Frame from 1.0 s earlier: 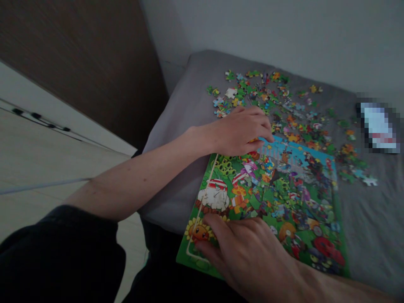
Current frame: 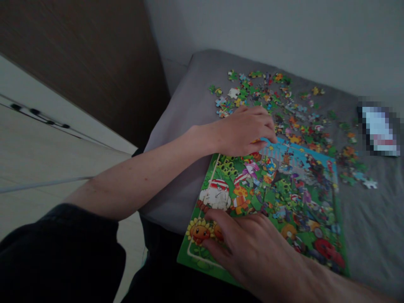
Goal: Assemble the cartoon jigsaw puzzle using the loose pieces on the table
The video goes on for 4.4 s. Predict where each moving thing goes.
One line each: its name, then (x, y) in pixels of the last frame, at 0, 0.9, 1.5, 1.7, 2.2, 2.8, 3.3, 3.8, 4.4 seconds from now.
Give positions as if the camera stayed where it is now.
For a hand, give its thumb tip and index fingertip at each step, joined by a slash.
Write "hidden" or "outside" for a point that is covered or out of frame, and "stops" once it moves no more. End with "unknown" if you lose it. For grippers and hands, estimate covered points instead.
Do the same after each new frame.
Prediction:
blue, yellow and white puzzle piece: hidden hidden hidden (269, 165) (269, 165) (259, 167) (260, 172) (229, 152) (222, 145)
left hand: (266, 145)/(275, 148) (266, 145)/(274, 148) (264, 137)/(270, 136) (264, 138)/(270, 135) (264, 140)/(274, 135) (259, 128)/(267, 128) (257, 122)/(270, 123) (256, 110)/(266, 111) (255, 111)/(263, 114)
right hand: (212, 238)/(205, 217) (234, 251)/(215, 236) (317, 144)/(308, 139) (291, 160)/(282, 147) (272, 164)/(269, 157) (264, 173)/(258, 161) (261, 173)/(260, 174) (230, 155)/(223, 155) (225, 147)/(228, 145)

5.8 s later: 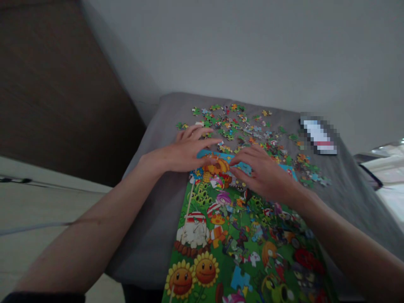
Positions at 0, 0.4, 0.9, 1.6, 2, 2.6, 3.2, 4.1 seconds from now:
plain sky-blue puzzle piece: (241, 280) (241, 280) (241, 280) (241, 280) (241, 280) (229, 261) (236, 168) (239, 156)
pink and white puzzle piece: (234, 299) (234, 299) (234, 299) outside outside (241, 300) stops
left hand: (216, 160)/(220, 142) (208, 178)/(218, 148) (209, 175)/(214, 144) (215, 170)/(213, 142) (208, 170)/(213, 143) (205, 170)/(213, 144) (215, 160)/(217, 143) (213, 159)/(215, 144)
right hand: (231, 168)/(231, 169) (258, 172)/(254, 174) (222, 182)/(215, 173) outside (246, 302)/outside (241, 262)/(230, 264) (235, 177)/(230, 175) (242, 156)/(239, 157)

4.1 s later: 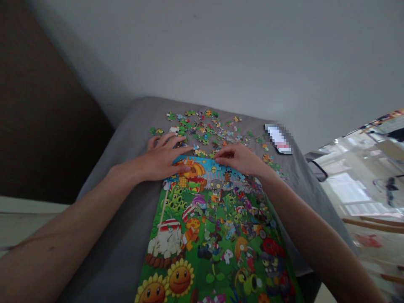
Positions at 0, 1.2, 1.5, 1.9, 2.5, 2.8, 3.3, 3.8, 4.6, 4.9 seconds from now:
dark green patterned puzzle piece: hidden hidden hidden (205, 216) (276, 220) (267, 214) (267, 216) hidden hidden hidden
dark multicolored puzzle piece: hidden hidden hidden hidden hidden hidden hidden (243, 209) (253, 197) (255, 191)
left hand: (189, 165)/(191, 150) (209, 181)/(212, 163) (204, 170)/(209, 158) (204, 164)/(206, 154) (204, 167)/(205, 160) (203, 169)/(205, 162) (206, 171)/(207, 168) (207, 171)/(208, 167) (203, 170)/(207, 167) (203, 169)/(207, 167)
right hand: (216, 160)/(214, 162) (223, 184)/(218, 171) (225, 199)/(216, 192) (204, 219)/(199, 215) (279, 220)/(279, 221) (270, 216)/(269, 214) (270, 216)/(266, 211) (253, 214)/(239, 206) (246, 206)/(246, 194) (251, 199)/(249, 191)

